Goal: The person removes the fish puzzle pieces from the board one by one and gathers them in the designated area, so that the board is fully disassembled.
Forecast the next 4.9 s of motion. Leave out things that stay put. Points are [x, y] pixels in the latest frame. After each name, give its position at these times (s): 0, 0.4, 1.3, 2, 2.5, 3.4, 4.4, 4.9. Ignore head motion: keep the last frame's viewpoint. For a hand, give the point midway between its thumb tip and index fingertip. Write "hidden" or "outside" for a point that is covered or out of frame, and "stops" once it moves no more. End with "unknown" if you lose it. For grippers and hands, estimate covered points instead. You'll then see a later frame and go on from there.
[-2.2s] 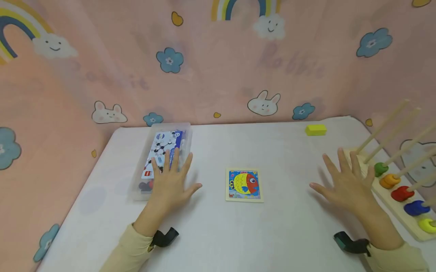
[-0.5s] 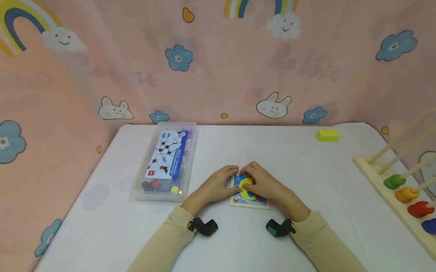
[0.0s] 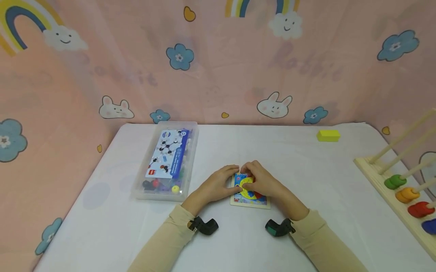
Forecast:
blue corner puzzle piece with yellow patch: [239, 178] [239, 177] [255, 171] [280, 165] [280, 165] hidden [279, 166] [279, 166]
right hand: [248, 179] [247, 177] [262, 169] [288, 164] [288, 163] [266, 168] [248, 181] [248, 181]

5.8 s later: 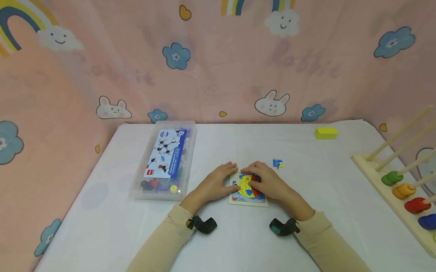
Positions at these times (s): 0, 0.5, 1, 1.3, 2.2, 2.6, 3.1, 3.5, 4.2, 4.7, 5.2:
blue, yellow and red edge puzzle piece: [247, 176] [247, 176] [268, 168] [285, 164] [294, 164] stops
right hand: [250, 176] [252, 174] [272, 166] [289, 164] [299, 162] [294, 162] [278, 169] [263, 173] [259, 185] stops

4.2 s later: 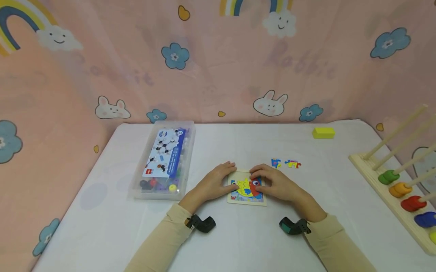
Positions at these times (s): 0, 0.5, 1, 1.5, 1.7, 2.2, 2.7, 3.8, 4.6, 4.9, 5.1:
blue corner puzzle piece with fish eye: [257, 179] [257, 179] [257, 178] [257, 178] [256, 178] [259, 175] [283, 165] [308, 165] stops
right hand: [257, 184] [258, 183] [258, 183] [260, 177] [259, 177] [262, 172] [287, 162] [312, 162] [302, 158] [278, 163] [263, 168]

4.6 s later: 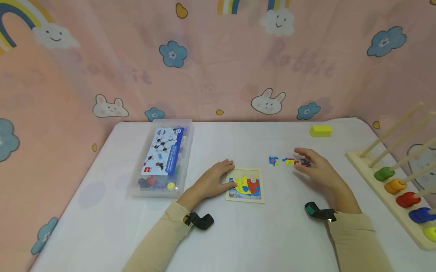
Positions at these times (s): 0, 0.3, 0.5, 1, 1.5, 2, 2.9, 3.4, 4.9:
blue and yellow fish tail puzzle piece: [235, 181] [235, 181] [235, 181] [234, 182] [234, 183] [235, 183] [235, 183] [235, 183] [276, 175]
right hand: [299, 156] [276, 161] [261, 166] [237, 179] [237, 182] [238, 182] [238, 181] [239, 181] [279, 174]

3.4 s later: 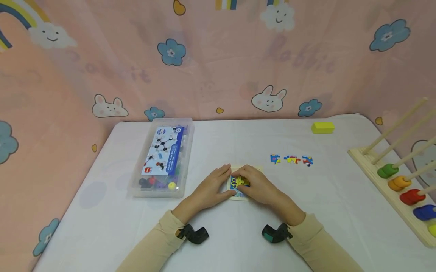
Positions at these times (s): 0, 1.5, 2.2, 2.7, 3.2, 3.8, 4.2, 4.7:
blue and yellow fish tail puzzle piece: [236, 182] [278, 173] stops
right hand: [240, 180] [281, 173] [280, 171] [270, 174] [255, 180] [251, 181] stops

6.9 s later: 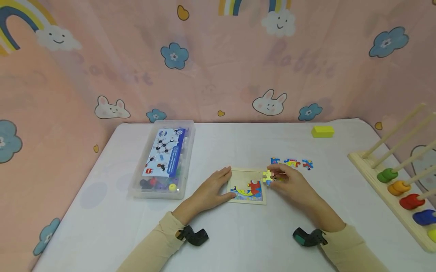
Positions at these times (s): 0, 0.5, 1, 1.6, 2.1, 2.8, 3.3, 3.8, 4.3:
yellow fish body puzzle piece: [268, 178] [293, 176] stops
right hand: [274, 175] [298, 173] [300, 175] [301, 175] [299, 171] [271, 180] [258, 184] stops

